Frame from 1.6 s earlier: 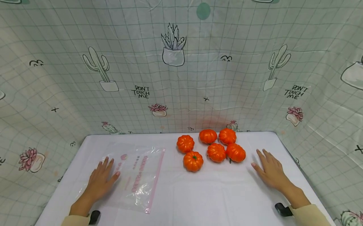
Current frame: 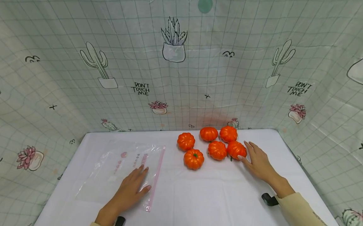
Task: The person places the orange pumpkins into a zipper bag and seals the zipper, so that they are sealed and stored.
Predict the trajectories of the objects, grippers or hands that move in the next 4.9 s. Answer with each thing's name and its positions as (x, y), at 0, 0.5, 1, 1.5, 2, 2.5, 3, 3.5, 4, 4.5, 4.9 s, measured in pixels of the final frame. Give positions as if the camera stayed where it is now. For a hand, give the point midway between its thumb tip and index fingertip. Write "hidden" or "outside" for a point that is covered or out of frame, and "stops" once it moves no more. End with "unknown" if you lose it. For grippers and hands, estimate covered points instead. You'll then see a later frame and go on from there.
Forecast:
clear zipper bag with pink strip: (125, 175) (125, 175) (125, 175) (124, 175) (125, 174) (124, 172) (126, 170) (129, 166) stops
left hand: (152, 176) (159, 184) (161, 189) (159, 187) (156, 186) (153, 182) (151, 180) (155, 179) (149, 178) stops

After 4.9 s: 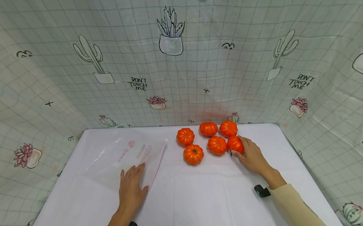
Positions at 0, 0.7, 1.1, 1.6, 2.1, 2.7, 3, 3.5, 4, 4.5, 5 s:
small orange pumpkin: (236, 145) (237, 146) (232, 149) (216, 156) (201, 164) (176, 171) (167, 171) (161, 170) (158, 171) (157, 170) (154, 171)
left hand: (148, 175) (149, 173) (151, 172) (152, 172) (151, 172) (151, 171) (152, 171) (153, 169) (154, 169) stops
right hand: (235, 144) (237, 145) (231, 148) (216, 156) (200, 164) (177, 170) (167, 171) (161, 170) (157, 170) stops

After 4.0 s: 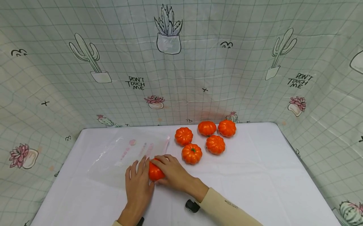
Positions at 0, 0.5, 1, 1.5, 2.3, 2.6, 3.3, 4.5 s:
small orange pumpkin: (157, 170) (155, 169) (152, 171) (149, 171) stops
small orange pumpkin: (192, 154) (192, 154) (192, 154) (192, 154) (192, 154) (192, 154) (192, 154) (181, 163)
right hand: (155, 170) (155, 169) (155, 168) (153, 168) (165, 166) (183, 160) (197, 156) (185, 164)

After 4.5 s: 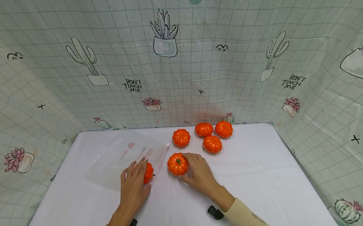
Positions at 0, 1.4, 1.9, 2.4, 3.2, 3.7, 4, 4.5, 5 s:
small orange pumpkin: (144, 173) (134, 171) (129, 169) (127, 169) (124, 169) stops
small orange pumpkin: (178, 164) (154, 174) (150, 174) (149, 174) (144, 174) stops
right hand: (182, 165) (157, 173) (153, 172) (154, 171) (158, 169) (177, 162) (188, 159) (198, 155) (208, 149)

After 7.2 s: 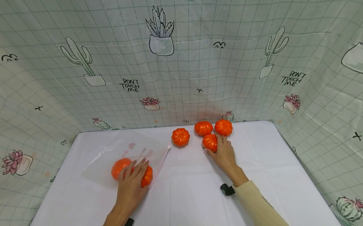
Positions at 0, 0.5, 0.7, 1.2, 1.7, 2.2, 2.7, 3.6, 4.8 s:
small orange pumpkin: (122, 169) (122, 170) (122, 170) (122, 170) (122, 170) (122, 169) (120, 169) (113, 166) (109, 164)
small orange pumpkin: (143, 176) (143, 176) (143, 176) (143, 175) (143, 175) (143, 175) (139, 175) (131, 173) (124, 172)
small orange pumpkin: (211, 143) (211, 143) (211, 143) (209, 146) (185, 160) (165, 172) (157, 173) (149, 173) (147, 173)
right hand: (212, 142) (212, 142) (212, 142) (210, 145) (187, 160) (167, 171) (159, 171) (153, 171) (152, 170)

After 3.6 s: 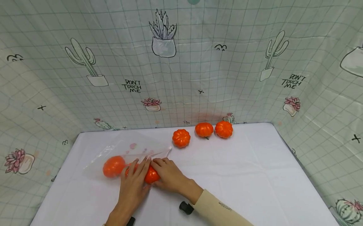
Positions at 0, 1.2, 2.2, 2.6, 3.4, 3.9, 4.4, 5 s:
small orange pumpkin: (114, 166) (110, 164) (108, 160) (108, 161) (111, 161) stops
small orange pumpkin: (132, 173) (125, 173) (122, 171) (123, 170) (126, 170) stops
right hand: (153, 171) (153, 171) (150, 171) (157, 168) (191, 155) (208, 145) (200, 142) (185, 137)

